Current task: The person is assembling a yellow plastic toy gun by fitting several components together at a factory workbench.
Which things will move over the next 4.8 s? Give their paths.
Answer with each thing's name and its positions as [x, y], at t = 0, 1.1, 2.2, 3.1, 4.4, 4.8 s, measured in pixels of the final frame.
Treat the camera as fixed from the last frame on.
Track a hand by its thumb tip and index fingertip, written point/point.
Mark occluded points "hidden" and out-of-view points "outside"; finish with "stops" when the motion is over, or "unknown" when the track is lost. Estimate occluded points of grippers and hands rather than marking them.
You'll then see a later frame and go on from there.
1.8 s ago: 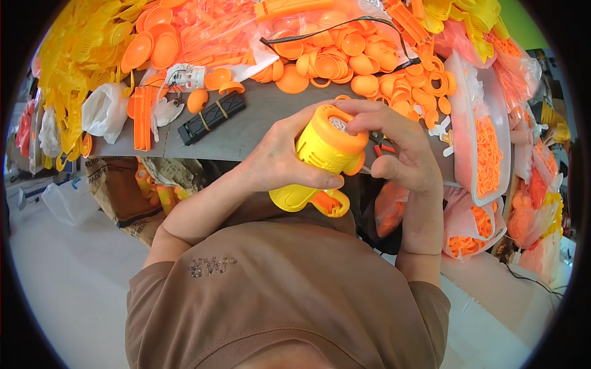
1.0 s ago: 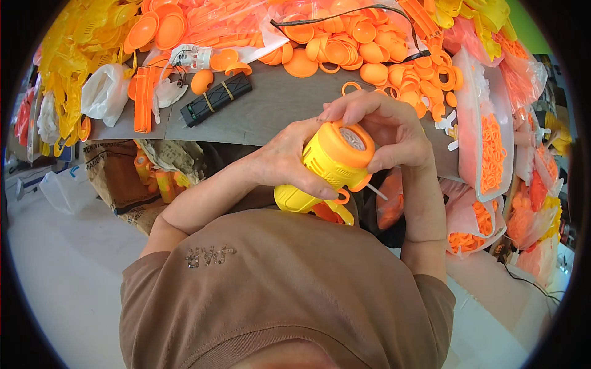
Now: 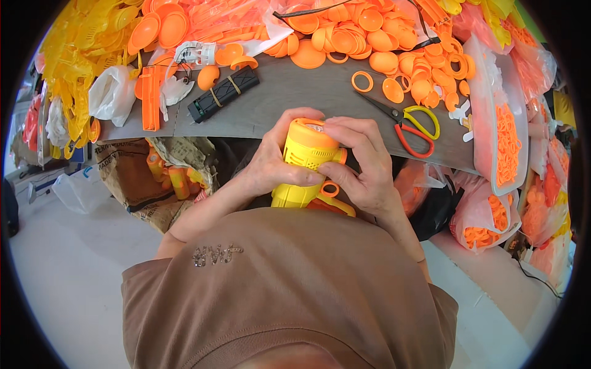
yellow toy bubble gun: [307, 161] [351, 145] [307, 126] [306, 124] [309, 127] [316, 127]
left hand: [315, 175]/[318, 117] [346, 190]/[353, 127] [248, 37]/[245, 32] [238, 15]/[246, 8] [297, 101]/[301, 91] [306, 135]/[304, 90]
right hand: [322, 165]/[330, 130] [372, 121]/[363, 99] [356, 116]/[350, 94] [351, 113]/[351, 92] stops

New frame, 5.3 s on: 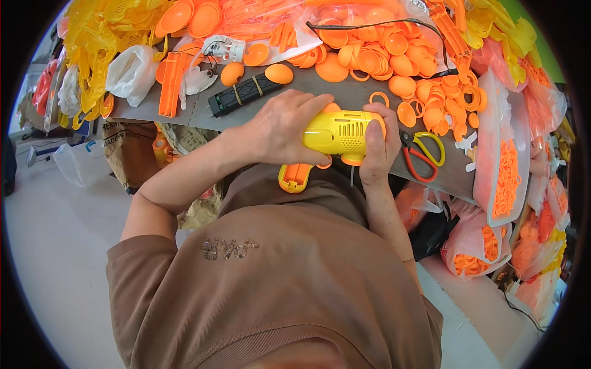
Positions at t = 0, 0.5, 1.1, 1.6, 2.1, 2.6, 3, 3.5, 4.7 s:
yellow toy bubble gun: [337, 136] [343, 126] [347, 121] [341, 125] [344, 120] [345, 116] [355, 113] [363, 117] [325, 215]
orange plastic top strip: [331, 108] [357, 98] [362, 96] [355, 100] [360, 94] [362, 91] [375, 90] [382, 95] [325, 210]
orange dome end cap: hidden hidden hidden hidden hidden [150, 68] [223, 62] hidden [267, 207]
orange dome cap: hidden hidden hidden hidden hidden hidden [236, 63] [265, 41] [265, 53]
left hand: [318, 158]/[330, 96] [164, 78]/[153, 72] [151, 73]/[146, 71] [166, 68]/[165, 54] [162, 63]/[151, 64] [143, 66]/[134, 71] [212, 55]/[214, 47] [253, 28]/[247, 22] [304, 122]/[351, 161]
right hand: [375, 123]/[366, 110] [401, 124]/[385, 108] [407, 122]/[388, 107] [401, 123]/[384, 108] [404, 121]/[388, 106] [404, 120]/[389, 105] [420, 122]/[401, 104] [425, 129]/[407, 110] [361, 245]/[376, 206]

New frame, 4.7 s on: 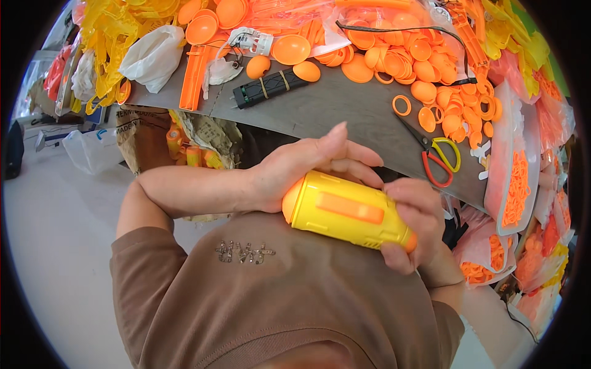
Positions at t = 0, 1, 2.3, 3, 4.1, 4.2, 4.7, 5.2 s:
yellow toy bubble gun: [349, 212] [364, 109] [363, 117] [368, 112] [367, 110] [366, 110] [368, 111] [371, 109]
orange plastic top strip: [350, 208] [364, 75] [362, 91] [367, 85] stops
orange dome end cap: [292, 201] [301, 106] [317, 113] [322, 109] [322, 110] [321, 109] [322, 108] [322, 104]
left hand: [334, 118]/[376, 161] [330, 81]/[346, 76] [348, 133]/[346, 92] [353, 125]/[350, 87] [354, 125]/[351, 86] stops
right hand: [382, 244]/[400, 206] [482, 339]/[480, 334] outside outside outside outside outside [457, 348]/[448, 351]

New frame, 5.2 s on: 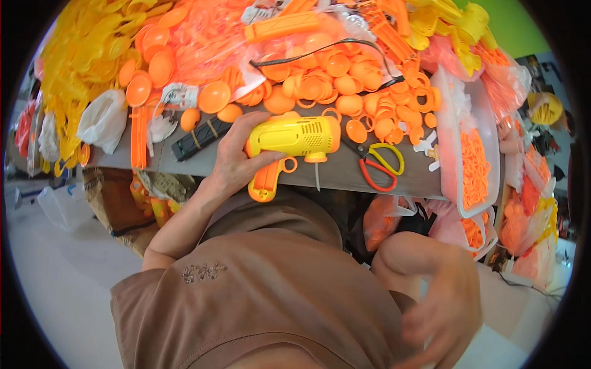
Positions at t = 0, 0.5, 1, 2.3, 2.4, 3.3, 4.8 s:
yellow toy bubble gun: [294, 138] [290, 140] [291, 138] [292, 138] [292, 138] [291, 139] [266, 145]
orange oval trim ring: hidden hidden hidden hidden hidden [383, 43] [267, 141]
right hand: [429, 339]/[421, 342] [346, 71]/[349, 48] [384, 56]/[382, 48] [374, 46]/[382, 39] [374, 45]/[382, 39] [385, 48]/[391, 41] [281, 130]/[297, 138]

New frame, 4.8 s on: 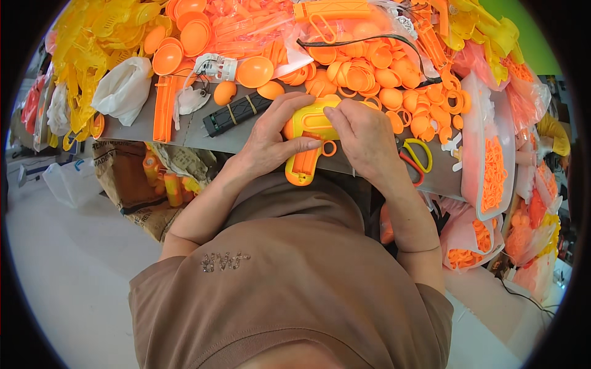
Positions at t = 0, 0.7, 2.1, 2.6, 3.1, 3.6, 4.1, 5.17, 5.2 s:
yellow toy bubble gun: [314, 125] [338, 121] [334, 115] stops
white-backed sticker sheet: [452, 144] [452, 144] [441, 144] [453, 119] [378, 116] [334, 113] [341, 157] [313, 128] [312, 127]
left hand: [318, 145]/[313, 103] [300, 123]/[307, 104] [303, 137]/[295, 99] [340, 150]/[343, 118] [382, 131]/[384, 121] [343, 121]/[344, 123] [329, 150]/[335, 142] [311, 120]/[331, 125] [309, 116]/[329, 122]
right hand: [330, 112]/[343, 122] [351, 125]/[361, 113] [441, 147]/[443, 147] [460, 111]/[457, 111] [393, 108]/[391, 108] [353, 116]/[350, 106] [339, 165]/[354, 142] [328, 158]/[328, 154] [330, 155]/[330, 150]

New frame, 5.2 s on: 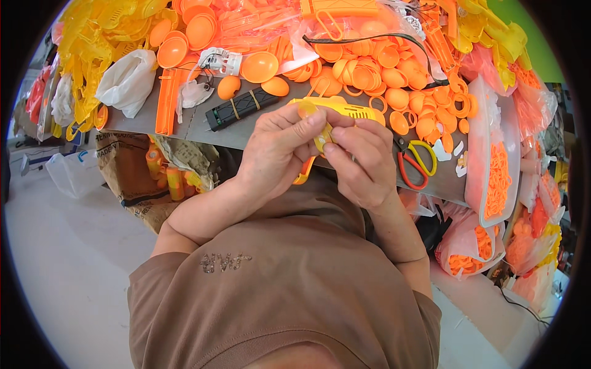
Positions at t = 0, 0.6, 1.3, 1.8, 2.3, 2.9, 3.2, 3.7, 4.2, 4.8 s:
yellow toy bubble gun: [338, 111] [338, 111] [338, 111] [338, 111] [338, 111] [338, 111] [338, 111] [338, 111] [328, 124] [323, 120]
white-backed sticker sheet: [315, 124] [307, 114] [299, 105] [302, 104] [299, 98] [295, 94] [293, 95] [281, 125] [287, 156] [293, 156]
clear BUBBLE sticker: hidden hidden hidden hidden hidden hidden hidden [373, 116] [350, 120] [343, 116]
left hand: [312, 113]/[333, 120] [316, 110]/[335, 107] [309, 99]/[321, 106] [310, 101]/[328, 103] [304, 91]/[316, 91] [296, 87]/[308, 84] [301, 90]/[311, 87] [286, 116]/[296, 117] [286, 155]/[285, 147] [289, 152]/[288, 147]
right hand: [333, 153]/[333, 148] [331, 126]/[331, 129] [316, 124]/[329, 124] [324, 120]/[333, 122] [325, 116]/[328, 100] [322, 107]/[325, 91] [320, 110]/[327, 103] [392, 123]/[392, 119] [364, 114]/[359, 114] [356, 132]/[357, 113]

